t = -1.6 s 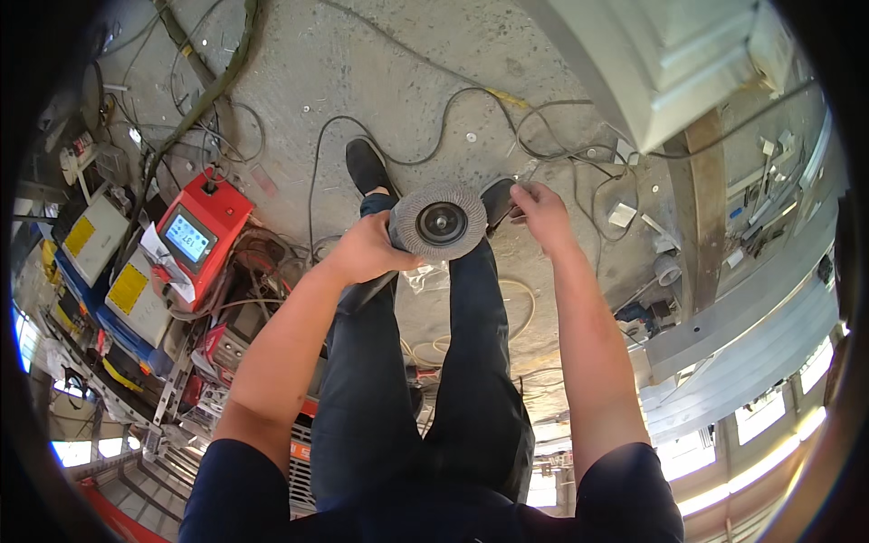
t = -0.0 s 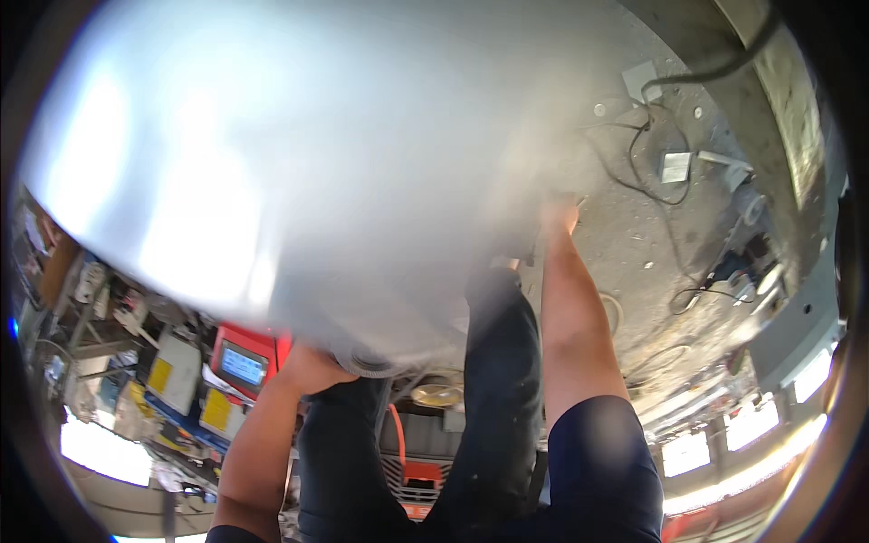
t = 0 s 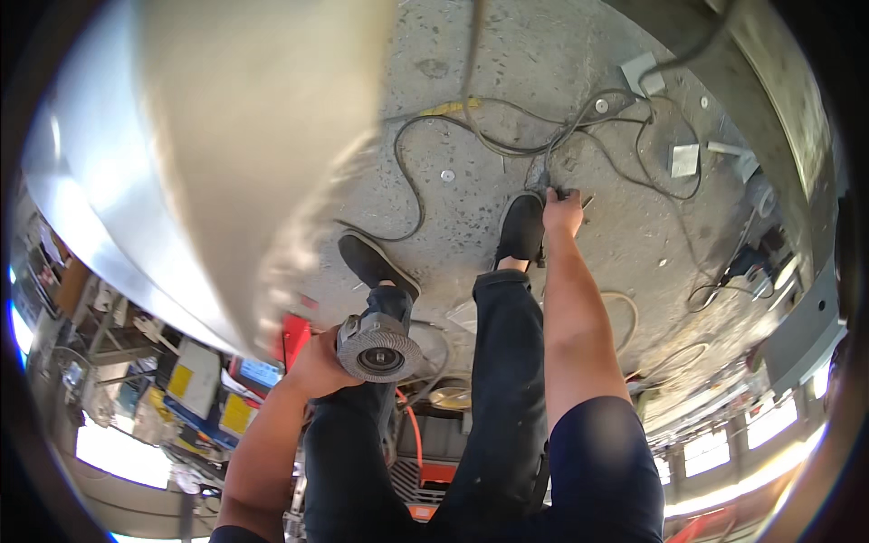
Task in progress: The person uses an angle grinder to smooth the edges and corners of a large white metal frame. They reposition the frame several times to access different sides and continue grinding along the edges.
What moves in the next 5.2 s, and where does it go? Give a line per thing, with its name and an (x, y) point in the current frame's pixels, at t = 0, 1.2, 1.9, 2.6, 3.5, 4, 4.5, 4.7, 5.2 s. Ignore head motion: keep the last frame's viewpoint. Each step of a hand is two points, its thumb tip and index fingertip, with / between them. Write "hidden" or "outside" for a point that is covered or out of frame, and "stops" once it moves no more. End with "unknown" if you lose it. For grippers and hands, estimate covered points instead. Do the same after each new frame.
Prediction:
angle grinder with flap disc: (373, 346) (376, 342) outside hidden outside outside outside outside hidden
small dark grinder wrench: (568, 195) (547, 183) outside hidden hidden hidden hidden hidden hidden
left hand: (364, 375)/(355, 330) (367, 379)/(355, 325) outside/(372, 530) unknown

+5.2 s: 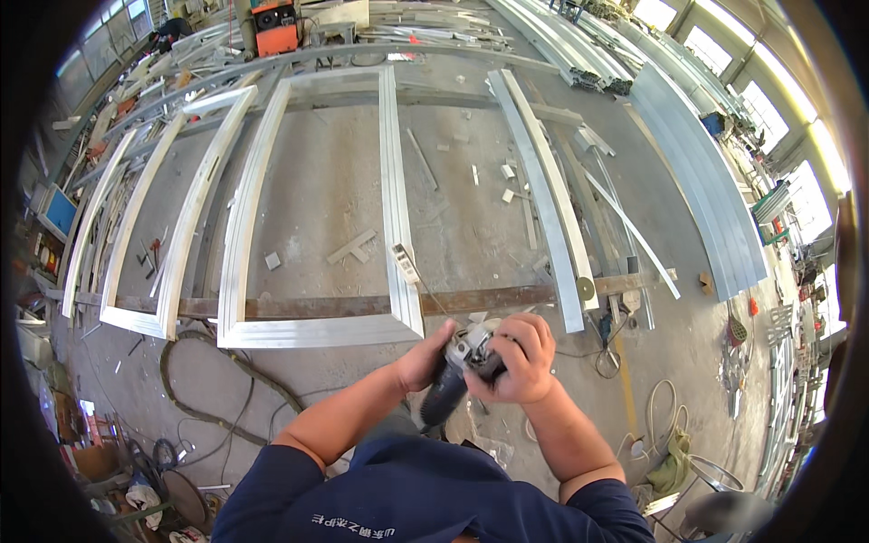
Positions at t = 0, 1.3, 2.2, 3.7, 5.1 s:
angle grinder with flap disc: (455, 369) (365, 351) (322, 333) (409, 419) (388, 356)
small dark grinder wrench: (492, 364) (465, 320) (459, 350) hidden hidden
white power strip: (405, 263) (405, 263) (445, 347) (478, 375) (478, 375)
left hand: (452, 329)/(479, 341) (323, 314)/(361, 317) (305, 302)/(330, 312) (367, 425)/(379, 414) (366, 356)/(360, 343)
right hand: (468, 363)/(486, 340) (445, 327)/(467, 309) (436, 356)/(455, 352) (422, 414)/(411, 412) (394, 350)/(390, 349)

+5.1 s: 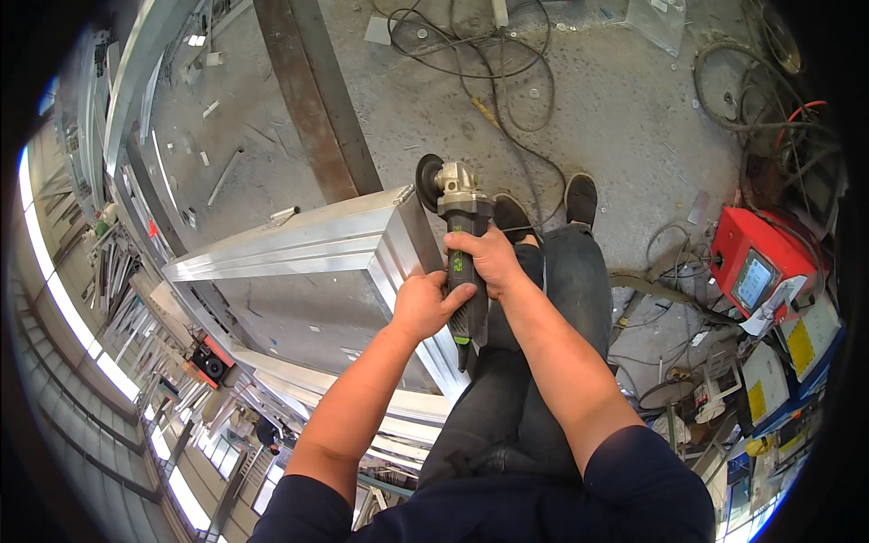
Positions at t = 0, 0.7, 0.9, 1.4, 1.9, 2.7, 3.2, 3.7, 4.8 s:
right hand: (447, 237)/(451, 232) (440, 241)/(446, 230) (439, 245)/(447, 230) (438, 251)/(449, 234) (434, 254)/(446, 233) (434, 258)/(448, 234) (433, 259)/(446, 236) (440, 242)/(450, 229) (439, 243)/(451, 228)

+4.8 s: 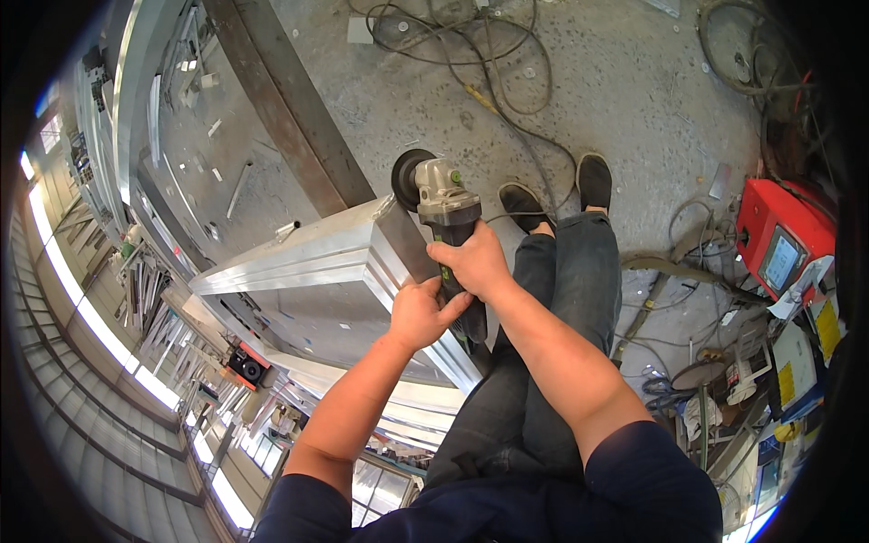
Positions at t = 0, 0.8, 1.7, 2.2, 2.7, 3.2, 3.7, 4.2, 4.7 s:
angle grinder with flap disc: (454, 233) (451, 240) (448, 247) (450, 242) (450, 233) (450, 233) (450, 233) (446, 235) (474, 221)
right hand: (434, 249)/(449, 230) (435, 256)/(451, 237) (431, 270)/(450, 242) (434, 259)/(450, 236) (434, 249)/(447, 231) (433, 252)/(450, 234) (434, 254)/(450, 235) (431, 261)/(446, 238) (454, 240)/(467, 218)

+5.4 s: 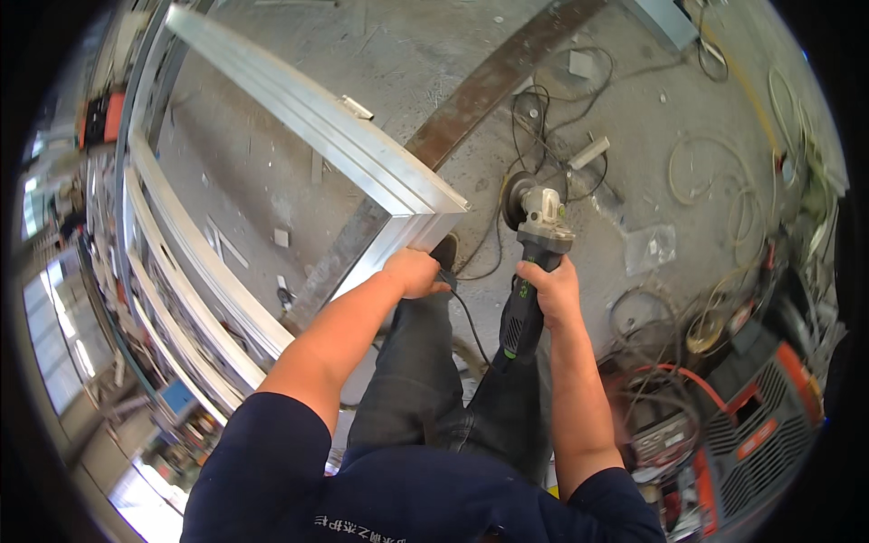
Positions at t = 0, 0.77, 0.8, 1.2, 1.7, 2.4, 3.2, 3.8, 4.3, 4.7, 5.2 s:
angle grinder with flap disc: (538, 261) (491, 234) (488, 231) (479, 218) (470, 203) (467, 203) (468, 206) (460, 205) (461, 207) (449, 210) (446, 208)
left hand: (446, 290)/(422, 282) (509, 253)/(530, 233) (510, 248)/(530, 229) (494, 213)/(510, 193) (480, 193)/(500, 178) (475, 194)/(496, 175) (480, 196)/(501, 176) (459, 198)/(485, 174) (455, 199)/(487, 176) (435, 203)/(476, 180) (436, 202)/(477, 178)
right hand: (520, 265)/(531, 251) (511, 266)/(512, 222) (513, 263)/(512, 220) (518, 241)/(503, 200) (508, 219)/(495, 187) (506, 223)/(490, 186) (494, 220)/(487, 188) (497, 223)/(482, 187) (501, 228)/(483, 190) (487, 226)/(472, 192) (481, 229)/(467, 189)

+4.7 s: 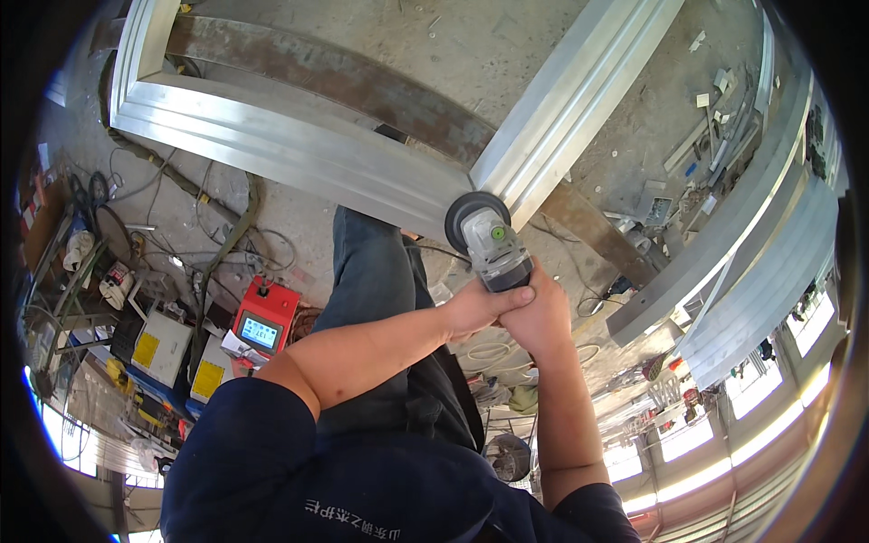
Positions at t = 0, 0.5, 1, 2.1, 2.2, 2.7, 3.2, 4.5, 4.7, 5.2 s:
angle grinder with flap disc: (497, 254) (499, 253) (497, 274) (501, 267) (501, 267) (500, 263) (445, 283) (428, 226) stops
left hand: (532, 292)/(534, 280) (531, 290)/(536, 281) (529, 313)/(533, 297) (534, 298)/(538, 288) (533, 300)/(538, 290) (532, 298)/(535, 288) (477, 325)/(473, 300) (447, 279)/(432, 255) stops
right hand: (501, 309)/(519, 272) (500, 309)/(524, 272) (501, 323)/(521, 296) (504, 317)/(526, 283) (504, 319)/(526, 284) (501, 316)/(524, 283) (442, 324)/(465, 296) (403, 261)/(423, 250) (402, 260)/(422, 248) (400, 261)/(419, 257)

